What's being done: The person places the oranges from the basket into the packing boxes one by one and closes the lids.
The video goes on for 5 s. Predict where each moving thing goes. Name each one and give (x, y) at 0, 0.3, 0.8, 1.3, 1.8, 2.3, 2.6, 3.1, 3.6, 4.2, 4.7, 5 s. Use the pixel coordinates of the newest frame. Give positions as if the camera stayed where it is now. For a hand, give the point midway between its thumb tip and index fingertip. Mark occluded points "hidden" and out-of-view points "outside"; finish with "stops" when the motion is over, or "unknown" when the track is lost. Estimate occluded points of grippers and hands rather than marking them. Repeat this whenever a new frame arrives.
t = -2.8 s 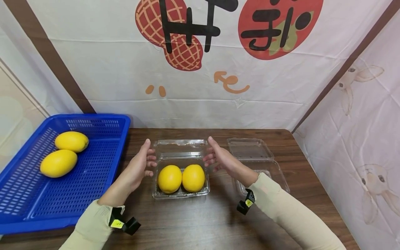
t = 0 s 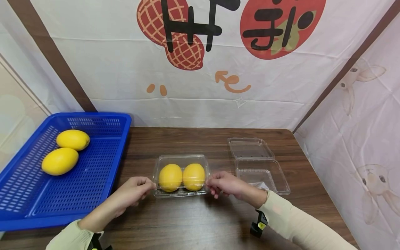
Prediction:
left hand: (146, 189) (146, 192) (147, 193) (148, 193) (149, 195) (149, 196) (149, 196) (151, 196) (152, 196) (152, 196) (151, 195) (151, 192)

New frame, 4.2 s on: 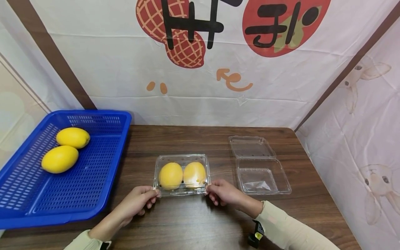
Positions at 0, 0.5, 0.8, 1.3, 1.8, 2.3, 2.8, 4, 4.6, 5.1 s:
clear plastic clamshell box with two oranges: (182, 175) (182, 174) (181, 172) (179, 166) (177, 158) (176, 153) (173, 148) (169, 138) (167, 134) (167, 133)
left hand: (152, 195) (151, 194) (151, 191) (149, 183) (148, 175) (148, 168) (145, 162) (141, 151) (140, 147) (140, 146)
right hand: (199, 193) (198, 191) (197, 189) (195, 181) (192, 172) (190, 166) (187, 160) (181, 150) (178, 146) (179, 146)

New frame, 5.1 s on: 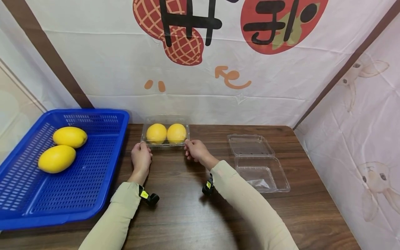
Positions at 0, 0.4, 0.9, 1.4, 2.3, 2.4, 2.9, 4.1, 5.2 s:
right hand: (178, 145) (180, 145) (182, 145) (183, 149) (177, 161) (176, 162) (178, 169) (196, 168) (227, 163)

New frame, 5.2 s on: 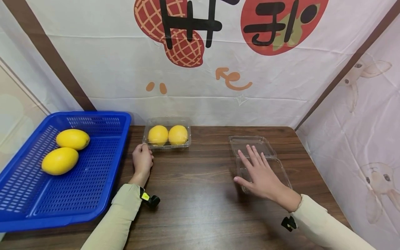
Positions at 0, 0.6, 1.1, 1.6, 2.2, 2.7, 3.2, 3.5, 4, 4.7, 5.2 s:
empty clear plastic clamshell box: (259, 163) (259, 163) (259, 163) (259, 163) (259, 165) (257, 165) (254, 166) (249, 166) (239, 167) (228, 168) (228, 168)
right hand: (229, 164) (244, 166) (259, 169) (265, 174) (267, 177) (267, 177) (263, 178) (258, 178) (248, 180) (237, 180) (237, 181)

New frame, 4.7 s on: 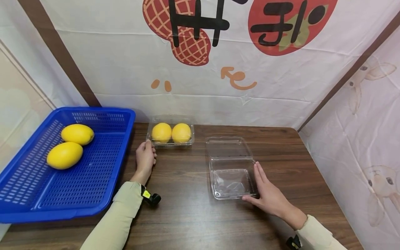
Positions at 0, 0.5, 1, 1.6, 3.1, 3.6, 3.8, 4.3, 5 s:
left hand: (144, 143) (144, 144) (153, 147) (172, 152) (178, 158) (166, 151) (162, 148) (149, 138) (127, 131)

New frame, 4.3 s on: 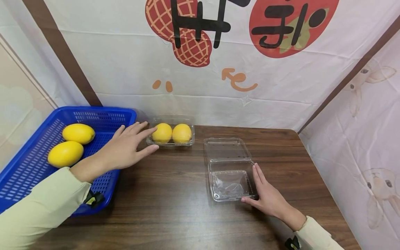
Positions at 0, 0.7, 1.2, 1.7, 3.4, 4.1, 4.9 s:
yellow oval orange: (66, 154) (66, 154) (66, 154) (66, 154) hidden (74, 152) (75, 152)
left hand: (150, 138) (128, 131) (108, 131) (89, 133) unknown

